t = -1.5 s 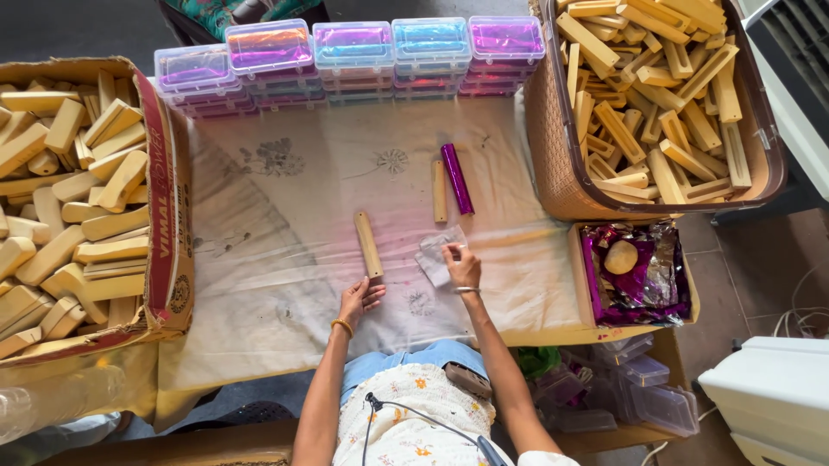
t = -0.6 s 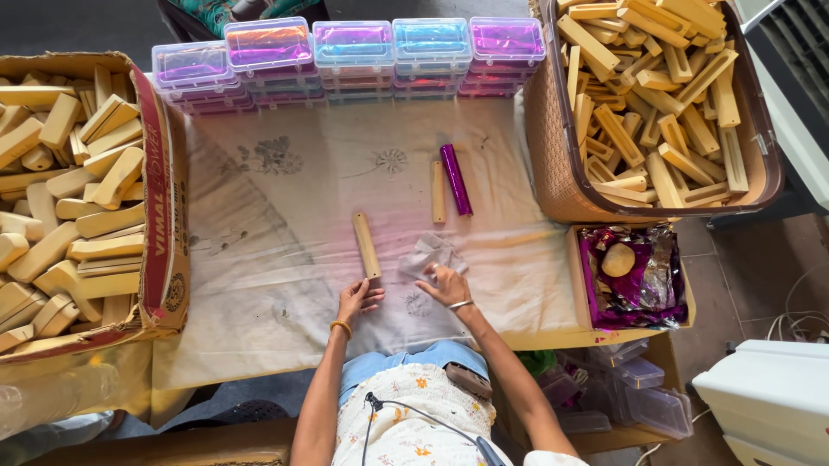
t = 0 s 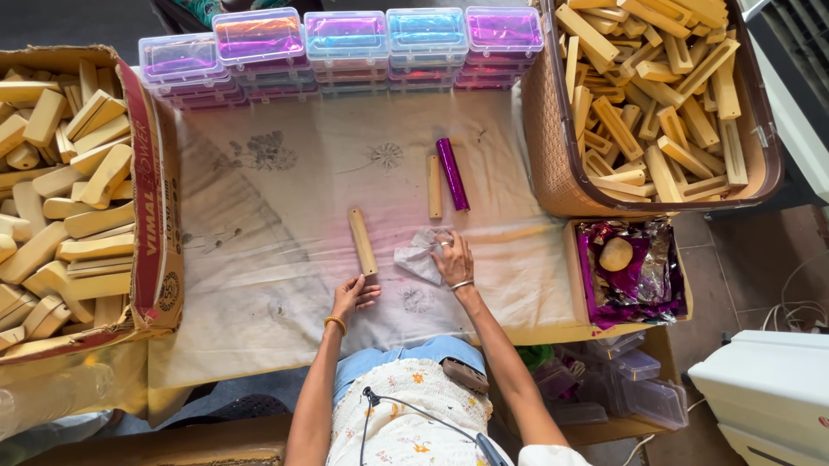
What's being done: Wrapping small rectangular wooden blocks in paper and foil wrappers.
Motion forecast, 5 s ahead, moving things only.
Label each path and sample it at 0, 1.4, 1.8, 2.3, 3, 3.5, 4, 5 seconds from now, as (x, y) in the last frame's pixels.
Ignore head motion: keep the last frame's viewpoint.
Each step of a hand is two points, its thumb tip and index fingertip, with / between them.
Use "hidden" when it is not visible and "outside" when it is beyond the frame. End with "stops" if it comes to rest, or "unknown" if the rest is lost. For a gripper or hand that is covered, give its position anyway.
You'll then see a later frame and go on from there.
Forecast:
grooved wooden block: (363, 242) (360, 242) (356, 238) (390, 240) (378, 249) stops
white wiping cloth: (421, 255) (435, 255) (435, 252) (379, 230) (398, 242) (391, 244) (375, 246) (378, 240)
left hand: (362, 274)/(369, 277) (360, 271)/(369, 277) (363, 259)/(359, 272) (365, 242)/(363, 245) (349, 234)/(355, 244) (368, 240)/(373, 246) (358, 245)/(355, 232) (361, 244)/(356, 228)
right hand: (433, 252)/(440, 236) (444, 264)/(470, 253) (443, 253)/(443, 251) (385, 247)/(390, 233) (400, 235)/(402, 243) (383, 246)/(397, 240) (379, 249)/(386, 246) (383, 246)/(381, 242)

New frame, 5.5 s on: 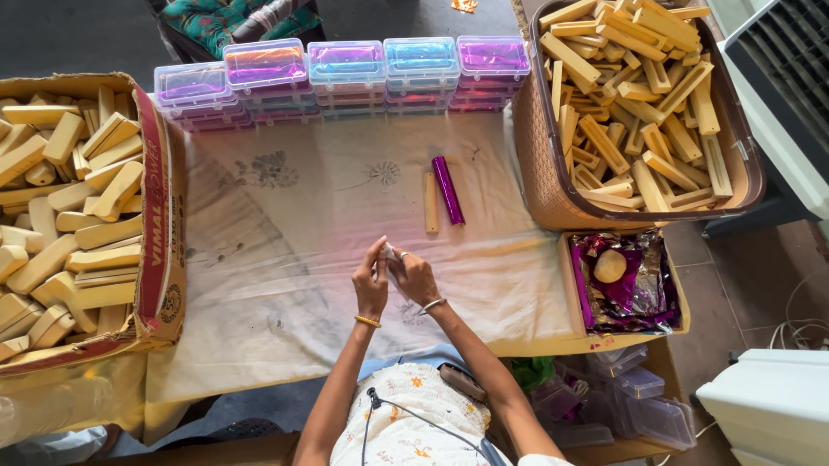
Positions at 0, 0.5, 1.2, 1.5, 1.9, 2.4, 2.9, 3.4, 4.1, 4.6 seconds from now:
grooved wooden block: (391, 259) (393, 243) (394, 246) (386, 243) (370, 245) (386, 249) (389, 246) (405, 250) (393, 260) (376, 251)
white wiping cloth: (392, 255) (393, 239) (396, 247) (387, 244) (385, 256) (392, 253) (391, 251) (405, 255) (404, 275) (406, 256)
left hand: (379, 253)/(378, 236) (380, 232)/(375, 216) (376, 228)/(376, 220) (366, 228)/(368, 221) (352, 230)/(353, 221) (369, 234)/(372, 226) (371, 235)/(371, 225) (392, 241)/(391, 234) (378, 240)/(381, 230) (348, 239)/(347, 232)
right hand: (390, 263)/(393, 250) (394, 247)/(400, 238) (391, 244)/(391, 248) (389, 252)/(393, 250) (387, 261)/(391, 258) (394, 261)/(397, 257) (395, 255)/(394, 251) (401, 251)/(400, 251) (405, 244)/(397, 276) (392, 261)/(404, 259)

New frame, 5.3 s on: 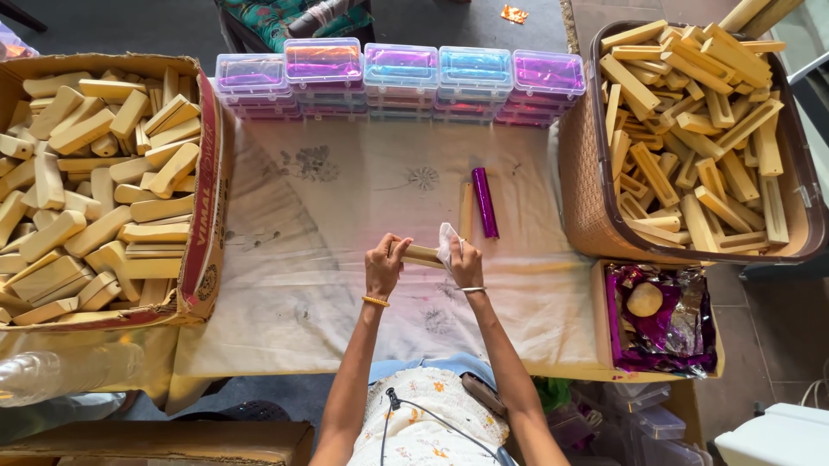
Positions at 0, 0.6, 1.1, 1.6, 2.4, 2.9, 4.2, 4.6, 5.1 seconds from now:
grooved wooden block: (421, 255) (384, 237) (414, 233) (437, 247) (429, 251) (427, 248) (400, 234) (402, 252) (397, 256)
white wiping cloth: (447, 245) (419, 251) (414, 257) (462, 228) (447, 240) (445, 237) (395, 235) (411, 224) (410, 225)
left hand: (407, 237)/(404, 247) (391, 244)/(398, 243) (388, 247)/(414, 249) (418, 252)/(432, 242) (418, 256)/(424, 244) (419, 258)/(419, 244) (362, 243)/(395, 235) (368, 248)/(397, 250) (358, 252)/(389, 257)
right hand: (453, 237)/(451, 246) (424, 256)/(424, 248) (413, 263)/(418, 252) (456, 232)/(468, 231) (441, 240)/(452, 240) (437, 240)/(446, 238) (415, 252)/(415, 234) (401, 262)/(414, 223) (406, 255)/(400, 232)

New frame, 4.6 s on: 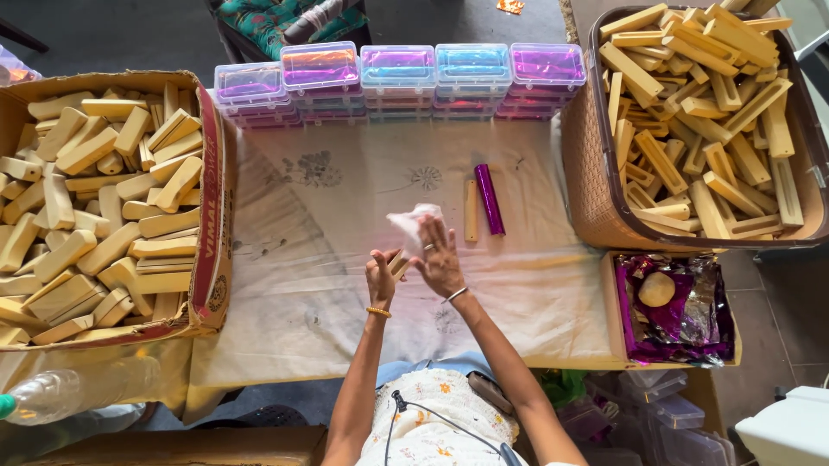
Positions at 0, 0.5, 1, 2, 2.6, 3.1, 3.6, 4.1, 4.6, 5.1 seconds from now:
grooved wooden block: (407, 252) (402, 257) (397, 256) (426, 260) (433, 260) (423, 263) (416, 260) (424, 257) stops
white wiping cloth: (414, 225) (414, 226) (412, 227) (448, 237) (447, 243) (446, 241) (440, 238) (428, 258) (423, 247) (428, 253)
left hand: (372, 250)/(402, 250) (363, 254)/(394, 258) (351, 255)/(386, 253) (423, 264)/(421, 258) (434, 267)/(429, 258) (422, 267)/(421, 267) (397, 243)/(392, 239) (418, 249)/(414, 243) (417, 249)/(416, 237) (415, 244)/(412, 235)
right hand: (406, 263)/(417, 223) (410, 256)/(404, 233) (409, 259)/(403, 237) (464, 234)/(457, 244) (466, 232)/(455, 243) (459, 236)/(453, 238) (449, 239)/(446, 237) (434, 263)/(430, 251) (427, 255)/(426, 239) (433, 259)/(433, 248)

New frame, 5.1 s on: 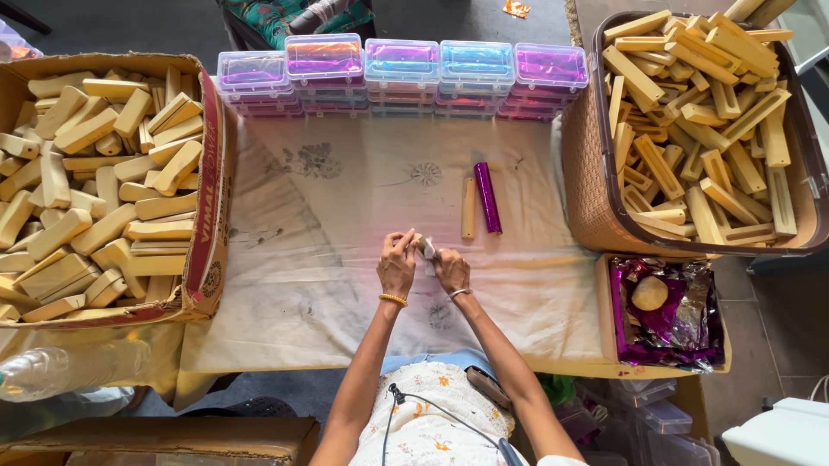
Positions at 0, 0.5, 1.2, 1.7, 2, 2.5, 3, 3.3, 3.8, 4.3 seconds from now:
grooved wooden block: (422, 247) (425, 250) (427, 254) (415, 262) stops
white wiping cloth: (427, 250) (436, 263) (433, 258) (419, 259) (432, 258) (427, 264) (402, 254) (417, 253) (425, 263) (412, 253)
left hand: (415, 241)/(412, 231) (411, 241)/(413, 228) (405, 252)/(412, 231) (396, 250)/(399, 246) (392, 247)/(401, 249) (386, 249)/(392, 245) (392, 251)/(405, 253) (399, 250)/(412, 253) (396, 250)/(409, 256) (408, 261)/(410, 252)
right hand: (432, 256)/(432, 245) (437, 260)/(434, 250) (439, 263)/(437, 255) (424, 265)/(423, 256) (429, 266)/(431, 261) (427, 263)/(422, 249) (416, 266)/(409, 249) (425, 262)/(418, 248) (434, 258)/(426, 250) (423, 255)/(414, 240)

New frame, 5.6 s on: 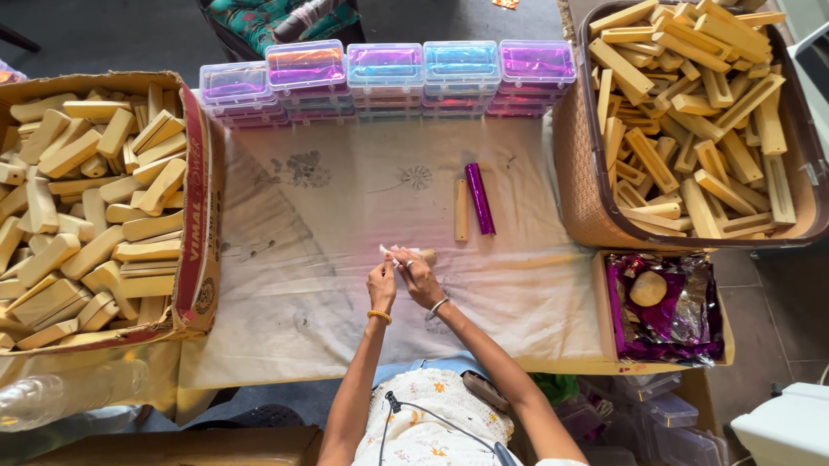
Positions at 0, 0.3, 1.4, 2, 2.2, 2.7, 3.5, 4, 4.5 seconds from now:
grooved wooden block: (412, 260) (404, 264) (416, 256) (412, 255) (396, 248) (411, 258) (431, 277) (431, 267) (412, 260)
white wiping cloth: (392, 256) (421, 254) (439, 256) (445, 260) (429, 254) (414, 234) (441, 255) (443, 245) (433, 229)
left hand: (388, 253)/(394, 264) (384, 256)/(394, 264) (392, 243)/(401, 251) (383, 244)/(393, 247) (390, 248)/(387, 246) (403, 253)/(414, 257) (431, 275)/(445, 282) (423, 282)/(427, 252) (388, 252)/(416, 256)
right hand: (402, 264)/(394, 249) (420, 258)/(420, 246) (445, 236)/(438, 250) (450, 236)/(439, 246) (428, 246)/(428, 248) (410, 264)/(411, 237) (454, 243)/(445, 250) (461, 233)/(453, 237) (434, 241)/(444, 227)

